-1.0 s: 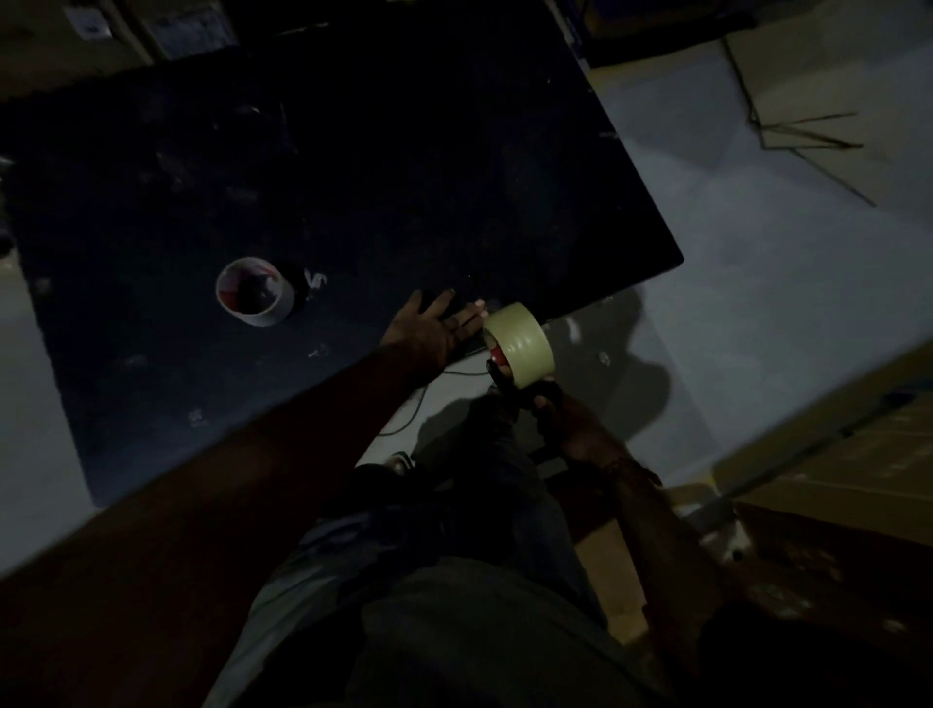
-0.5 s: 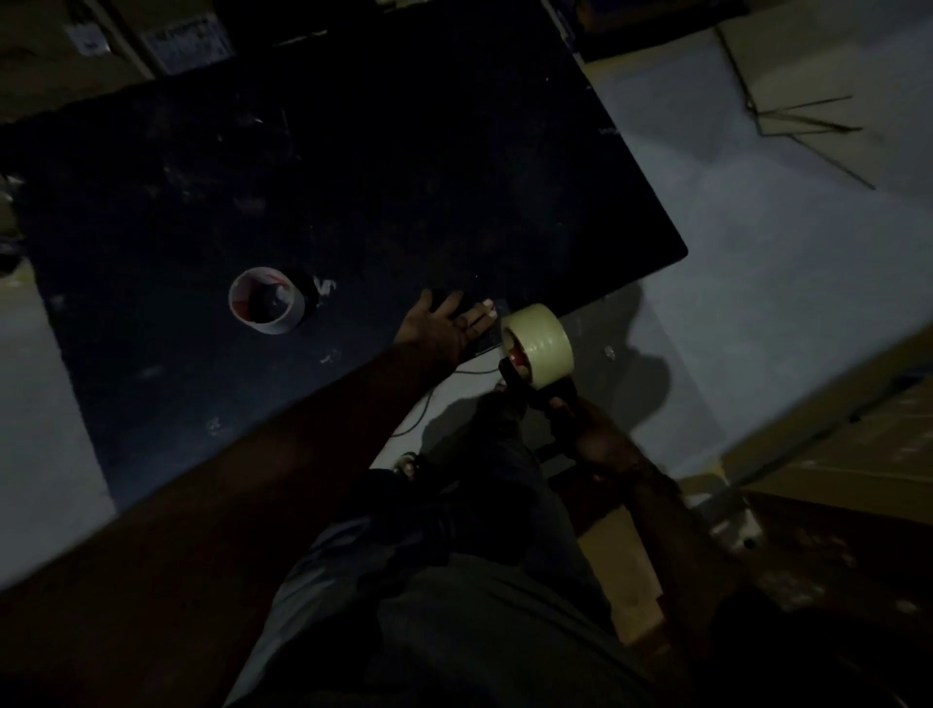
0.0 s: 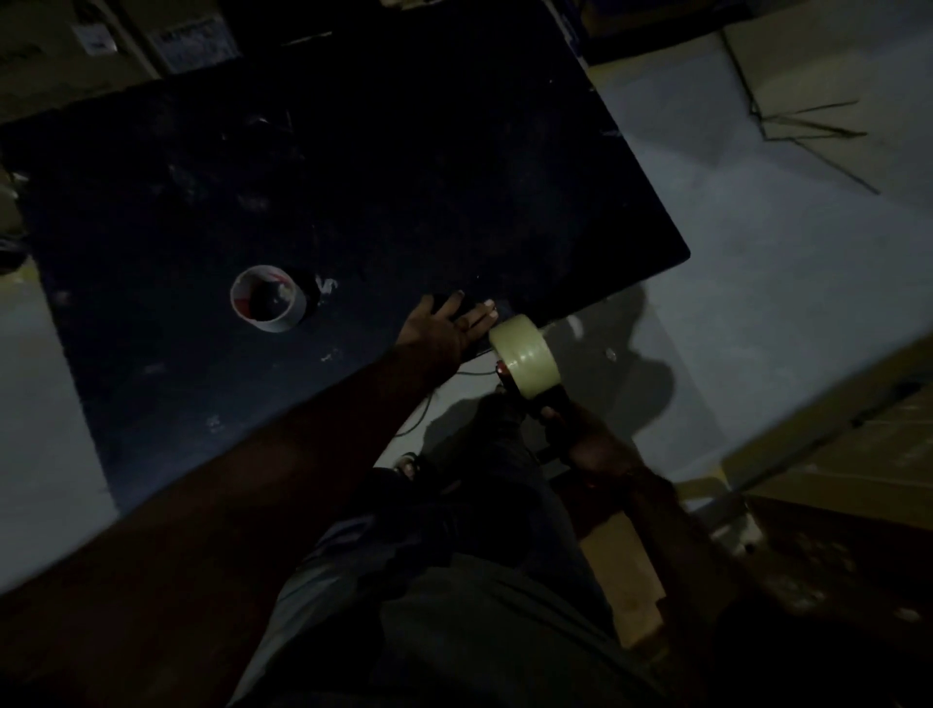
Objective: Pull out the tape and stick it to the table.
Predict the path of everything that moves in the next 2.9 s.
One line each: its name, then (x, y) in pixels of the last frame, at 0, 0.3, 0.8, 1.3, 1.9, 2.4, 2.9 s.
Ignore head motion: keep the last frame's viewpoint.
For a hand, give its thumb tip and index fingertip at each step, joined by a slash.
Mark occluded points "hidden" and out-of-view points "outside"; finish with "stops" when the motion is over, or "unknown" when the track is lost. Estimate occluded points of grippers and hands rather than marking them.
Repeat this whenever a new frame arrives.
red tape dispenser with yellowish tape roll: (526, 371) (573, 399) (585, 363) (578, 334) (502, 245) (452, 177) (444, 170)
left hand: (465, 346)/(493, 305) (459, 345)/(492, 305) (468, 346)/(492, 305) (459, 349)/(470, 316) (419, 284)/(410, 278) (360, 262)/(362, 258) (356, 267)/(361, 261)
right hand: (547, 410)/(534, 413) (596, 440)/(588, 439) (595, 401)/(580, 421) (588, 375)/(564, 394) (508, 286)/(510, 318) (454, 220)/(468, 246) (445, 207)/(452, 238)

